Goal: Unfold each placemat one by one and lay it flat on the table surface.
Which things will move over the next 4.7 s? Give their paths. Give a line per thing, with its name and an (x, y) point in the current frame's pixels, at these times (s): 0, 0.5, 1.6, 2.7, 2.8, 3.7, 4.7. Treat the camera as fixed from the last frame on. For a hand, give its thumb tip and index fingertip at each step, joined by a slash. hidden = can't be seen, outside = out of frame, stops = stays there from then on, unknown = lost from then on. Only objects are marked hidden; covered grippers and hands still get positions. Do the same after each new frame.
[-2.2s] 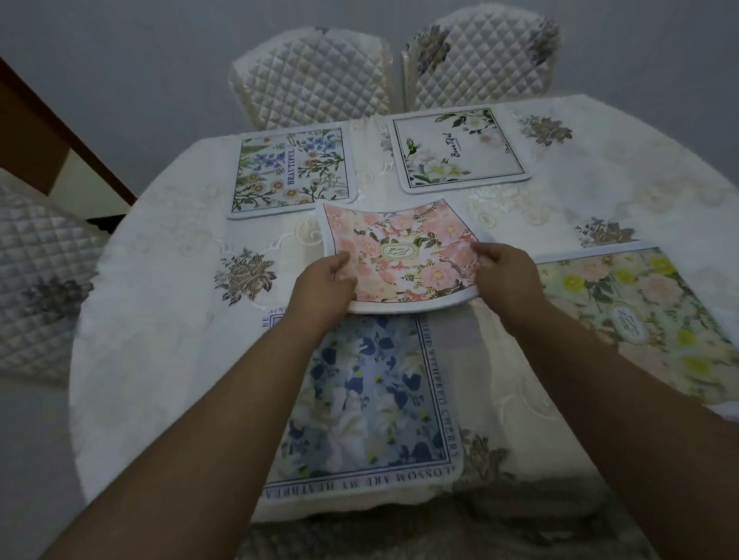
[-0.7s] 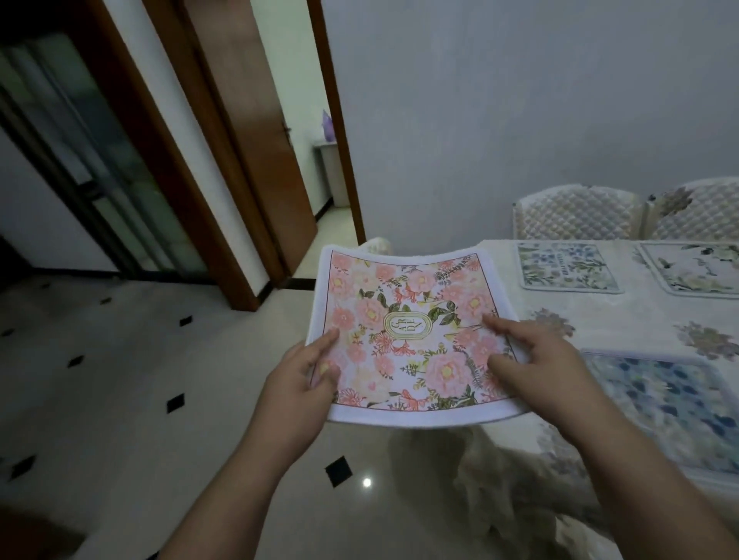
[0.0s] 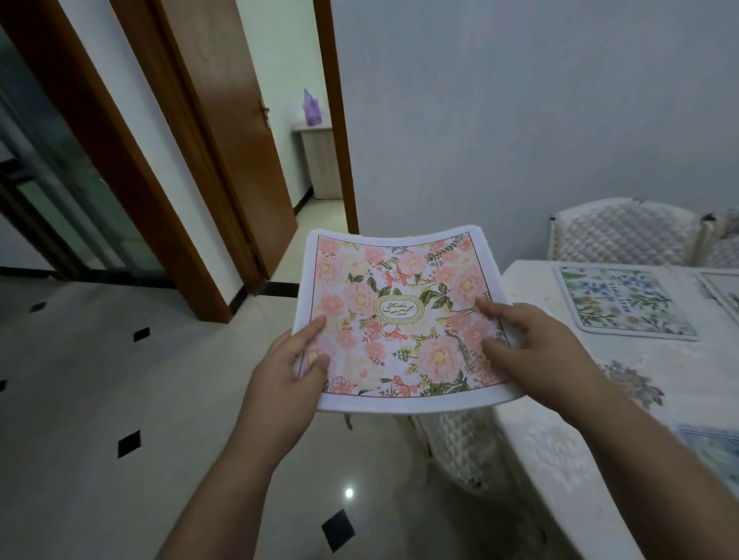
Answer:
pink floral placemat: (400, 313) (407, 266) (560, 373) (560, 376) (562, 379) (560, 391) (561, 382)
left hand: (324, 349)/(323, 313) (335, 262)/(354, 236) (503, 327)/(526, 328) (512, 356)/(537, 351) (515, 351)/(537, 339) (579, 362)/(597, 349) (530, 346)/(551, 344)
right hand: (485, 341)/(477, 298) (444, 305)/(460, 279) (534, 420)/(561, 417) (517, 389)/(549, 401) (523, 401)/(556, 417) (604, 412)/(645, 444) (574, 406)/(609, 421)

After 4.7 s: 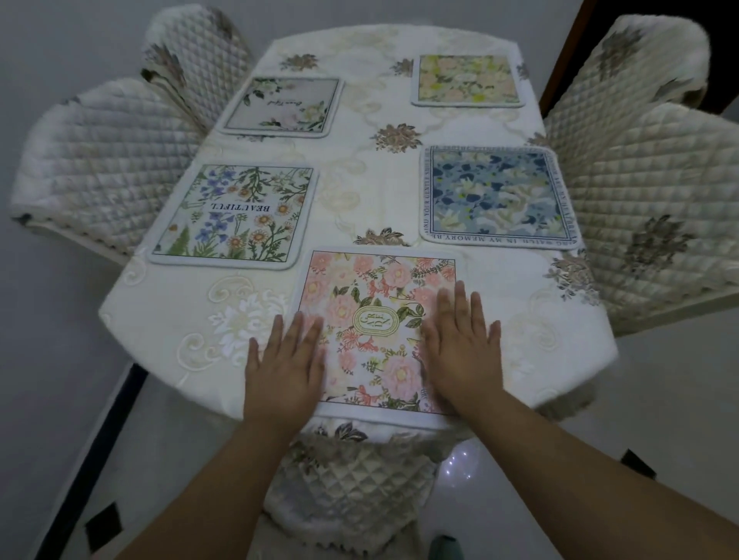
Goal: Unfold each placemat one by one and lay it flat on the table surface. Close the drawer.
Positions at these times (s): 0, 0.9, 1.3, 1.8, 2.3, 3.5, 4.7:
pink floral placemat: (376, 324) (387, 430) (387, 430) (387, 430) hidden hidden hidden

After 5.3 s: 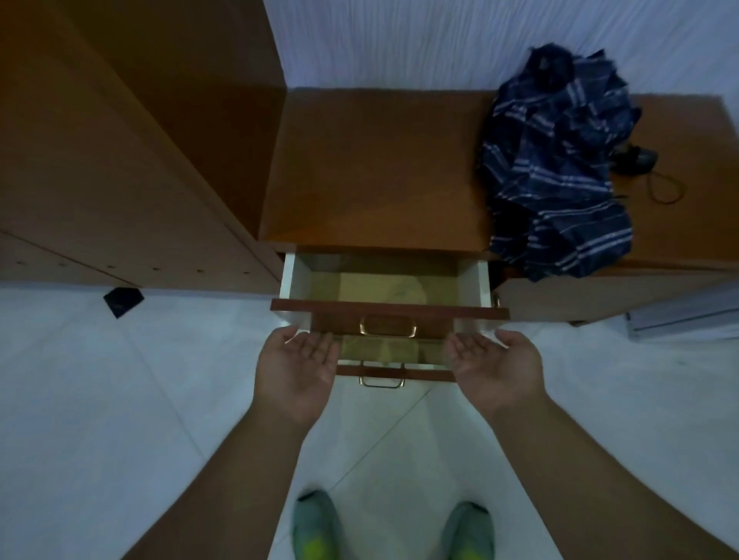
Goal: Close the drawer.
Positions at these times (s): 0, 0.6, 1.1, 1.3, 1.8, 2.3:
upper wooden drawer with brass handle: (388, 303) (389, 272) stops
lower wooden drawer with brass handle: (388, 363) (388, 363) (388, 363) (388, 363) (383, 338) (386, 316)
left hand: (304, 327)/(319, 327) (343, 292)/(323, 268) (332, 361)/(311, 319) (333, 412)/(305, 380) (343, 371)/(340, 350) (347, 361)/(326, 320)
right hand: (486, 332)/(467, 333) (449, 294)/(468, 266) (441, 357)/(457, 330) (442, 399)/(439, 397) (435, 380)/(433, 355) (427, 370)/(440, 327)

